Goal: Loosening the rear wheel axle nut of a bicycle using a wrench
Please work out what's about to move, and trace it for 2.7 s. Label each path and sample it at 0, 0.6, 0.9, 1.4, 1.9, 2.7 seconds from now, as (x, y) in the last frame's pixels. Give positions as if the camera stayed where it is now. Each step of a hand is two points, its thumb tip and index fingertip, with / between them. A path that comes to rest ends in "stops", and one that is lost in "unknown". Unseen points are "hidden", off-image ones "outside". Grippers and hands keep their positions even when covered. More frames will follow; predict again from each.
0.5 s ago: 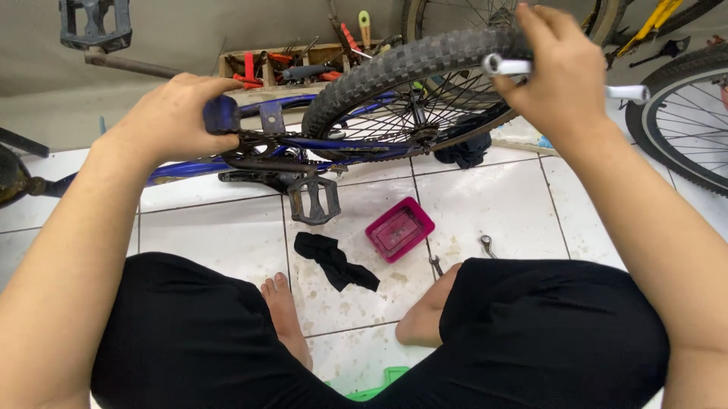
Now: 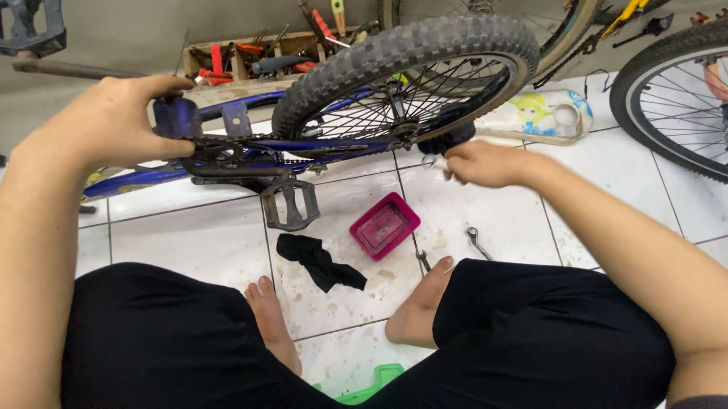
silver double-ended ring wrench: (464, 167) (413, 180) (418, 168) (446, 147) (471, 133) (419, 170)
left hand: (174, 151)/(177, 82) (170, 157)/(174, 87) (172, 154)/(180, 93) stops
right hand: (453, 161)/(452, 178) (415, 172)/(412, 176) (415, 162)/(416, 163) (425, 151)/(422, 137) (447, 151)/(455, 149) (419, 165)/(418, 169)

